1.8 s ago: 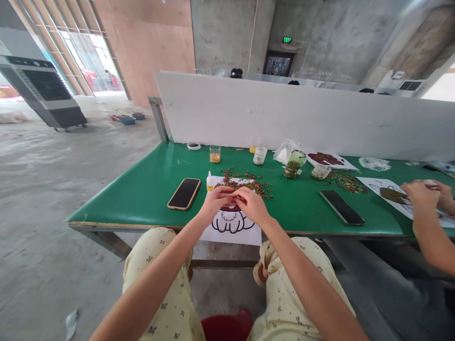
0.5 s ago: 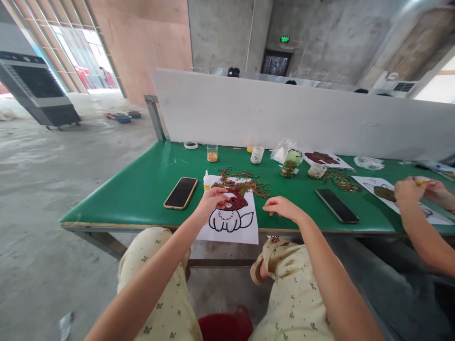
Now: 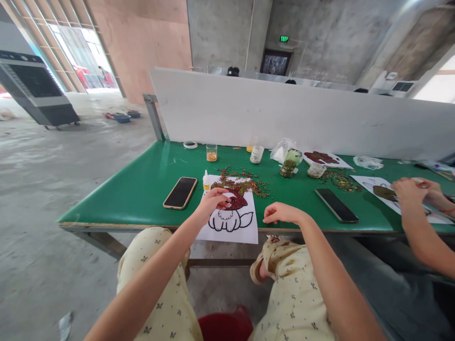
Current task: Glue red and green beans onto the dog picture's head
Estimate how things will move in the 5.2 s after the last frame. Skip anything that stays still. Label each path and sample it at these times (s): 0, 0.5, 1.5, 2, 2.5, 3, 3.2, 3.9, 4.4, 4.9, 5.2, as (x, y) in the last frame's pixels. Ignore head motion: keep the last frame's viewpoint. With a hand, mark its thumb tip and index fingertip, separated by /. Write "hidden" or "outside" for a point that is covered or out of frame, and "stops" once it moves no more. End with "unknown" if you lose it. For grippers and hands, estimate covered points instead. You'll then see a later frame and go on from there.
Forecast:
small white glue bottle with yellow label: (206, 182) (206, 182) (221, 180) (198, 182) (196, 182) (196, 183) (195, 182) (196, 180) (195, 182) stops
left hand: (228, 198)/(228, 193) (201, 183)/(195, 170) (224, 180)/(209, 161) (201, 186)/(197, 166) (200, 186)/(186, 162) (199, 188)/(188, 163) (198, 187)/(187, 163) (199, 185)/(187, 165) (198, 186)/(183, 165) (198, 190)/(188, 166) (192, 193)/(183, 166)
right hand: (264, 222)/(267, 223) (272, 196)/(269, 194) (234, 183)/(236, 179) (261, 179)/(259, 181) (261, 184)/(260, 186) (257, 188)/(258, 189) (260, 189)/(259, 190) (253, 185)/(252, 186) (251, 184)/(250, 185) (239, 185)/(238, 187) (215, 193)/(214, 195)

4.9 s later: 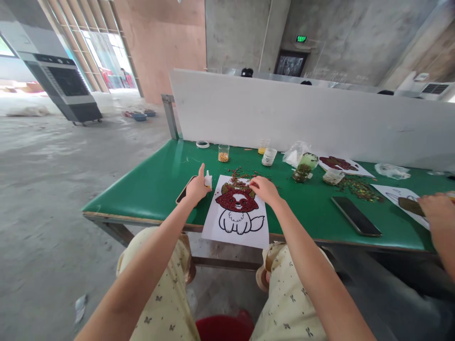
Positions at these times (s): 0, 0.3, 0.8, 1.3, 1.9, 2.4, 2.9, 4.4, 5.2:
left hand: (210, 189)/(201, 164) (204, 191)/(197, 164) (186, 187)/(183, 166) (191, 185)/(198, 181) (230, 192)/(233, 193) (240, 191)/(239, 195) (249, 196)/(247, 202) stops
right hand: (251, 186)/(250, 188) (227, 192)/(226, 195) (219, 190)/(219, 193) (220, 192)/(217, 195) (231, 186)/(228, 189) (240, 190)/(238, 193) (250, 196)/(247, 199) stops

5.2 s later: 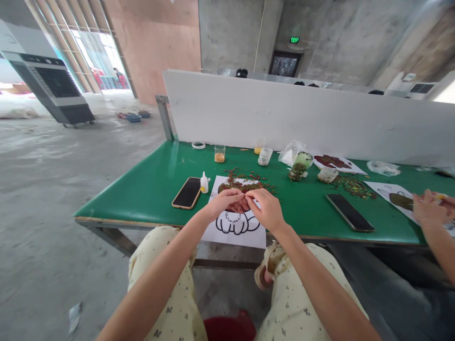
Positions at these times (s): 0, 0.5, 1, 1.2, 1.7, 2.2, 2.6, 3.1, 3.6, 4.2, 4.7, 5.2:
left hand: (246, 195)/(244, 202) (247, 195)/(244, 203) (246, 195)/(243, 202) (245, 194)/(243, 201) (245, 192)/(244, 200) (244, 191)/(242, 200) (242, 190)/(241, 198) (233, 184)/(234, 193) (234, 188)/(235, 196) (234, 191)/(234, 195) (233, 191)/(234, 193) (227, 192)/(226, 191)
right hand: (249, 198)/(245, 199) (248, 199)/(247, 202) (249, 199)/(247, 203) (250, 199)/(248, 202) (250, 197)/(245, 198) (248, 197)/(248, 200) (251, 196)/(247, 199) (244, 203)/(241, 204) (243, 207)/(243, 204) (245, 206)/(247, 197) (243, 212)/(243, 200) (243, 208)/(242, 201)

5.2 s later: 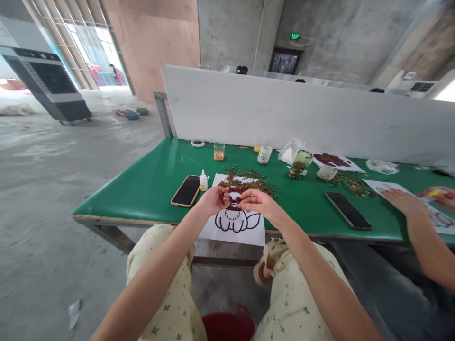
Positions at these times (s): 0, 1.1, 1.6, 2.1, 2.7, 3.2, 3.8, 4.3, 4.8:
left hand: (226, 190)/(226, 189) (245, 197)/(246, 199) (245, 200)/(245, 201) (245, 197)/(245, 200) (241, 194)/(241, 197) (245, 198)/(241, 206) (248, 202)/(243, 204) (247, 205)/(243, 206) (244, 199)/(240, 201)
right hand: (242, 206)/(242, 199) (246, 199)/(249, 189) (245, 200)/(248, 191) (246, 199)/(248, 191) (247, 198)/(250, 190) (248, 197)/(250, 189) (247, 202)/(247, 191) stops

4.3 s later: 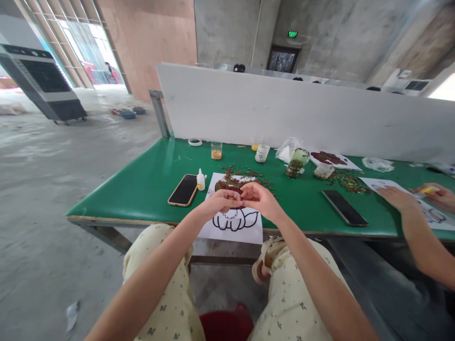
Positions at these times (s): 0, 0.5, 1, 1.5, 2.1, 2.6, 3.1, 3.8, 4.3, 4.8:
left hand: (244, 203)/(240, 205) (241, 198)/(237, 200) (239, 200)/(233, 203) (233, 194)/(233, 199) (236, 191)/(239, 188) (229, 189)/(230, 186) (219, 178)/(228, 177) (209, 179)/(215, 177) stops
right hand: (241, 204)/(242, 191) (242, 202)/(244, 190) (244, 204)/(244, 203) (246, 221)/(245, 225) (237, 196)/(236, 194) (229, 192)/(227, 192) (231, 188)/(229, 189) (232, 204)/(231, 204) stops

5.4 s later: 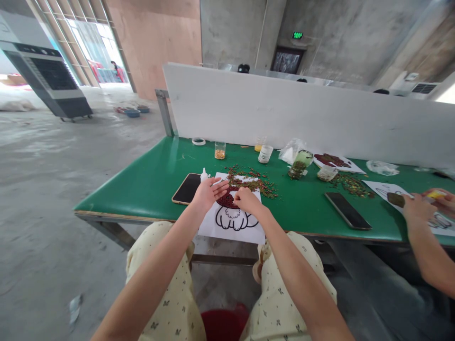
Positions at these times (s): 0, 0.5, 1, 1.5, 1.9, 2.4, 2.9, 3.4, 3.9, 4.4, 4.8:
small white glue bottle with yellow label: (204, 176) (204, 176) (204, 176) (204, 176) (204, 176) (206, 179) (211, 180) (216, 182) (236, 183) (207, 180) (205, 180)
left hand: (214, 178)/(220, 177) (215, 179)/(220, 177) (215, 179)/(221, 177) (216, 179)/(220, 178) (200, 169)/(203, 165) (210, 187)/(204, 171) (215, 183)/(206, 168) (221, 185)/(211, 171) (239, 183)/(229, 169) (206, 190)/(203, 166) (208, 190)/(204, 171)
right hand: (235, 201)/(236, 204) (233, 201)/(235, 204) (234, 201)/(235, 204) (233, 201)/(234, 203) (241, 190)/(240, 193) (246, 191)/(243, 188) (249, 189)/(247, 186) (256, 187)/(255, 178) (239, 194)/(240, 182) (273, 179)/(269, 177) (263, 174)/(258, 172)

